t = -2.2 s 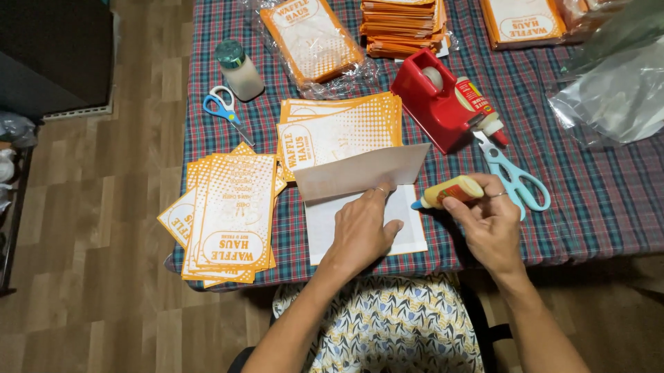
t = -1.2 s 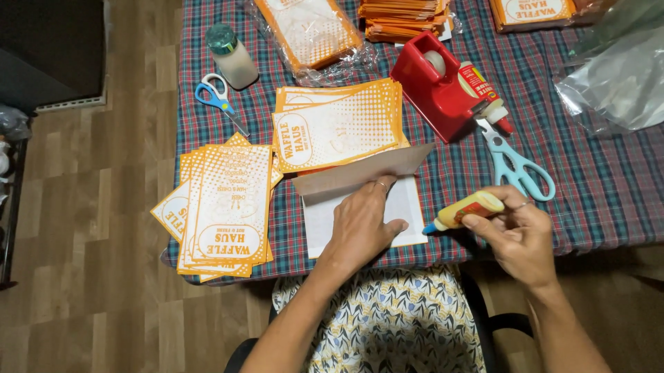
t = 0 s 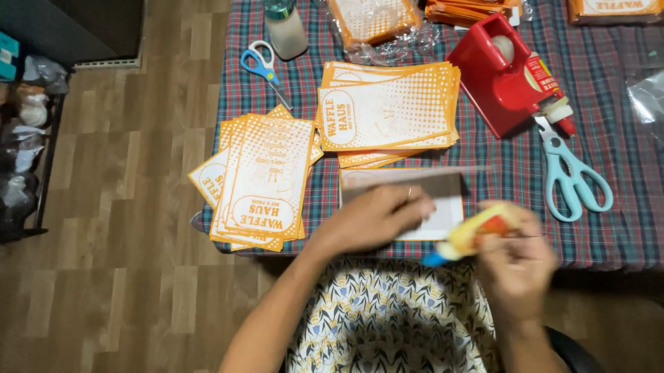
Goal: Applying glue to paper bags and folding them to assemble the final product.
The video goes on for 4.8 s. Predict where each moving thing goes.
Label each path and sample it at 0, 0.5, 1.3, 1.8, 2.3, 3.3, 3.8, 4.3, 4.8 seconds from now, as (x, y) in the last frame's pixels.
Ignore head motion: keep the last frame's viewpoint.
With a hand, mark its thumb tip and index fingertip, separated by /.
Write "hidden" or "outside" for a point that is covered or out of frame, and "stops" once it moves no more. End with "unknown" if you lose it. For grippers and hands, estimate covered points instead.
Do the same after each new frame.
yellow glue bottle with blue tip: (477, 232) (544, 228) stops
orange and white Waffle Haus paper bag: (403, 202) (402, 207) (397, 210) (399, 212) (399, 211) (309, 213) (255, 210) stops
orange and white Waffle Haus paper bag: (382, 109) (382, 109) (382, 109) (382, 109) (382, 109) (382, 109) (378, 116) (375, 135) (399, 210)
left hand: (431, 207)/(417, 225) (368, 257)/(374, 242) (352, 247)/(363, 235) (396, 250)/(403, 240) (377, 220)/(389, 175) (290, 219)/(275, 180) (380, 164)/(373, 132) (387, 169)/(391, 158) (418, 232)/(404, 229)
right hand: (483, 236)/(491, 210) (486, 247)/(483, 235) (456, 240)/(445, 212) (454, 247)/(446, 185) (452, 247)/(448, 182) unknown

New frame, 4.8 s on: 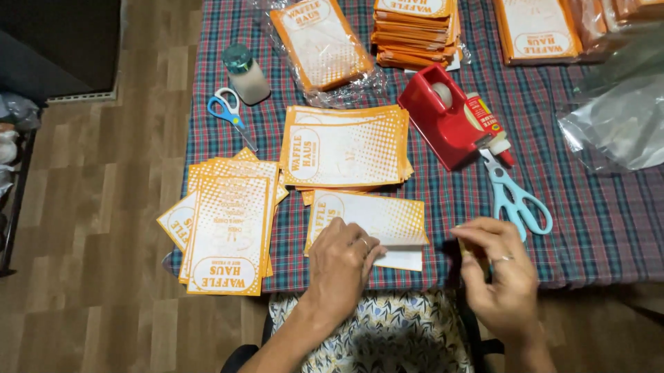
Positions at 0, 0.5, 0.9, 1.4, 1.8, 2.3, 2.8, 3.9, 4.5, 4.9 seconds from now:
yellow glue bottle with blue tip: (473, 255) (473, 255) (473, 255) (473, 255) (473, 255) (473, 255) (483, 248) (464, 227) (470, 248) (415, 261)
orange and white Waffle Haus paper bag: (367, 226) (364, 222) (369, 229) (370, 232) (370, 232) (370, 230) (369, 212) (370, 211) (367, 209) (368, 202)
left hand: (387, 245)/(374, 244) (397, 266)/(400, 257) (370, 264)/(379, 271) (382, 250)/(408, 224) (420, 246)/(413, 216) (418, 270)/(413, 214) (409, 251)/(401, 199) (410, 285)/(398, 198) (408, 260)/(398, 196) (382, 232)/(400, 217)
right hand: (466, 256)/(456, 234) (413, 260)/(405, 234) (441, 247)/(427, 232) (430, 264)/(432, 250) (439, 269)/(431, 266) (427, 276)/(429, 253) (470, 254)/(479, 222) (452, 233)/(459, 220) (464, 260)/(472, 240) (410, 269)/(414, 249)

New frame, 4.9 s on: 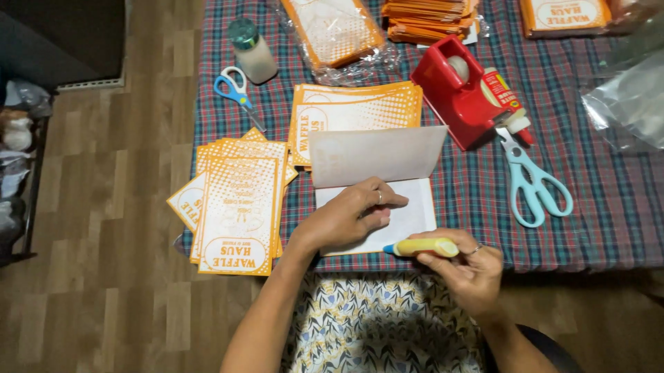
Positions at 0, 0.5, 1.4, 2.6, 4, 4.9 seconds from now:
yellow glue bottle with blue tip: (422, 248) (353, 251) (477, 223) stops
orange and white Waffle Haus paper bag: (375, 188) (377, 187) (373, 219) (379, 220) (241, 200) (241, 200)
orange and white Waffle Haus paper bag: (354, 118) (354, 118) (354, 118) (354, 118) (371, 224) (376, 223)
left hand: (388, 218)/(408, 203) (386, 210)/(404, 204) (322, 261)/(338, 250) (373, 226)/(386, 184) (370, 264)/(377, 239) (381, 236)/(372, 233)
right hand: (417, 256)/(421, 236) (358, 259)/(359, 239) (438, 259)/(418, 248) (432, 256)/(418, 189) (438, 248)/(423, 221) (452, 262)/(414, 238)

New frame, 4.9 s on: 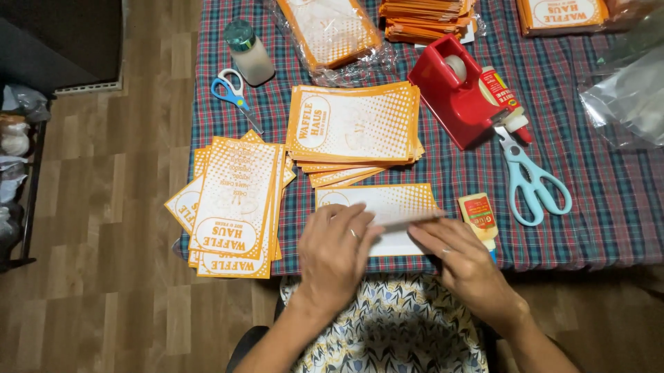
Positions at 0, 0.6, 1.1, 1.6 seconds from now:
yellow glue bottle with blue tip: (479, 219) (483, 218) (482, 208) (478, 192)
orange and white Waffle Haus paper bag: (378, 218) (383, 215) (384, 201) (384, 205)
left hand: (383, 231)/(374, 228) (418, 235)/(413, 202) (419, 236)/(416, 186) (421, 241)/(411, 193)
right hand: (453, 256)/(415, 232) (472, 226)/(488, 190) (479, 212)/(488, 195) (472, 194)/(484, 181)

